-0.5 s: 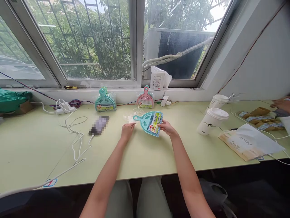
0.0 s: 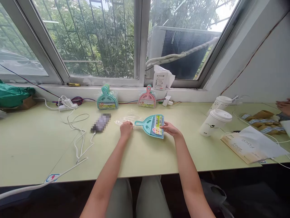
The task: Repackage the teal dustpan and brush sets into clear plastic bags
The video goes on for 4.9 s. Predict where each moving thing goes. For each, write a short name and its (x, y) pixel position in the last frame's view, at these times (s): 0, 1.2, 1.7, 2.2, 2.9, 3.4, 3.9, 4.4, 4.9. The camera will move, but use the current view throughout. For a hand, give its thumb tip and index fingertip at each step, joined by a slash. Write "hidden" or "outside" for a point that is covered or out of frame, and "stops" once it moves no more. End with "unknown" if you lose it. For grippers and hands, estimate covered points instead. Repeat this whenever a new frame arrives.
teal dustpan and brush set: (152, 125) (145, 123) (142, 123) (142, 124) (145, 119) stops
clear plastic bag: (127, 120) (128, 110) (127, 113) (125, 114) (130, 109) (132, 112) (132, 113) (140, 114) (140, 114)
left hand: (132, 125)/(132, 126) (132, 119)/(134, 119) (127, 116)/(120, 115) (125, 116)/(125, 115) (138, 125)/(140, 117) (140, 123)/(145, 123) (136, 120)/(138, 117) (140, 120)/(144, 121) (138, 119)/(133, 115)
right hand: (160, 127)/(159, 123) (149, 127)/(150, 123) (147, 127)/(149, 124) (147, 128)/(148, 124) (149, 124)/(151, 122) (150, 123)/(152, 121) stops

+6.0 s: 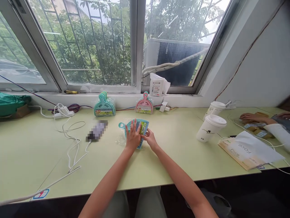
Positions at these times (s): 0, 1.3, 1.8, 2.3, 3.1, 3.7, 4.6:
teal dustpan and brush set: (136, 130) (146, 123) (140, 125) (139, 127) (146, 123) (145, 123) (140, 122)
clear plastic bag: (128, 136) (145, 125) (139, 127) (138, 131) (147, 127) (145, 128) (140, 127)
left hand: (140, 133)/(142, 124) (141, 128)/(141, 125) (121, 125)/(133, 122) (126, 127)/(136, 125) (142, 130)/(141, 126) (142, 131)/(139, 127) (136, 130)/(134, 125)
right hand: (140, 135)/(142, 130) (149, 129)/(150, 126) (145, 131)/(145, 128) (143, 132)/(144, 130) (148, 130)/(150, 127) (147, 131)/(149, 127) (148, 131)/(147, 129)

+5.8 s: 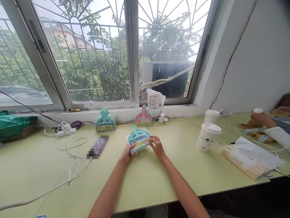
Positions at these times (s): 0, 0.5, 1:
teal dustpan and brush set: (139, 139) (142, 140) (149, 135)
clear plastic bag: (139, 139) (141, 140) (149, 136)
left hand: (136, 144)/(135, 142) (139, 145)/(137, 142) (143, 146)/(141, 140)
right hand: (149, 141)/(148, 141) (150, 142)/(151, 138) (156, 141)/(158, 139)

